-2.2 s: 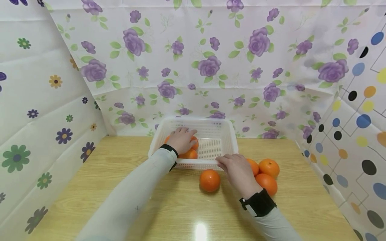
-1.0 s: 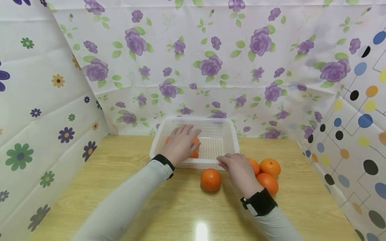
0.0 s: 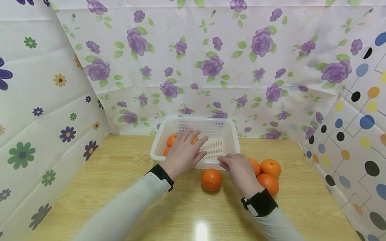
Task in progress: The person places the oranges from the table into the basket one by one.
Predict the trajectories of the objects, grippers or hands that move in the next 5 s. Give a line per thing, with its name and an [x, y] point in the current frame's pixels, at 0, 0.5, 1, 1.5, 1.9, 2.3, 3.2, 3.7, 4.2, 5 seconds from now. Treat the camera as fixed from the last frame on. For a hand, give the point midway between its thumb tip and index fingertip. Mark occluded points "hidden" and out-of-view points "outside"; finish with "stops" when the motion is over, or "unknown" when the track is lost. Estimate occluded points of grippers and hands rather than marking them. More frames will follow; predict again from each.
left hand: [204, 144] [206, 152] [208, 163] [214, 175] [215, 180] stops

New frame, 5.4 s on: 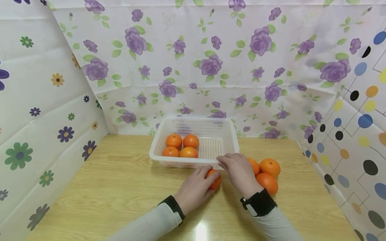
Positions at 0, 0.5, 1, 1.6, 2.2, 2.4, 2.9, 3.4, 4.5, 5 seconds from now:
orange: [210, 179] [210, 181] [209, 181] [207, 176] [205, 162] [207, 158] [209, 148] [207, 139] [207, 132] [207, 132]
left hand: [214, 180] [214, 181] [213, 183] [209, 179] [208, 165] [209, 161] [211, 151] [210, 142] [210, 135] [211, 133]

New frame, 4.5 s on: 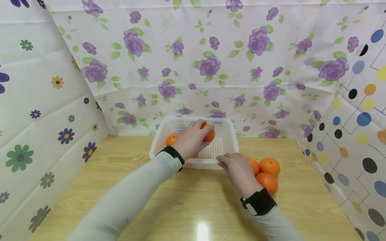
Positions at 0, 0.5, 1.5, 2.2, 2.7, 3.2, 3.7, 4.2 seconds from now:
orange: [206, 133] [206, 132] [209, 134] [210, 139] [209, 145] [210, 151] stops
left hand: [209, 135] [210, 134] [212, 135] [213, 139] [212, 146] [213, 152] [212, 154] [211, 155]

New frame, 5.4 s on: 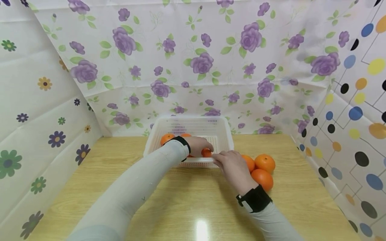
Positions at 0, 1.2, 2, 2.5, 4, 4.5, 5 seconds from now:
left hand: [206, 153] [199, 140] [185, 141] [176, 147] [164, 157] stops

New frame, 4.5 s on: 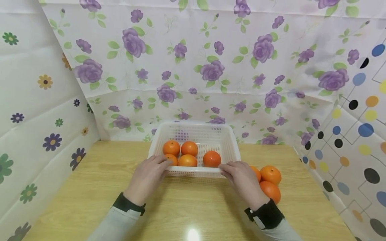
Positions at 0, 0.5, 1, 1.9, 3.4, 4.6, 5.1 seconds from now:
right hand: [217, 169] [217, 169] [217, 169] [218, 168] [260, 177] [258, 184] [256, 184]

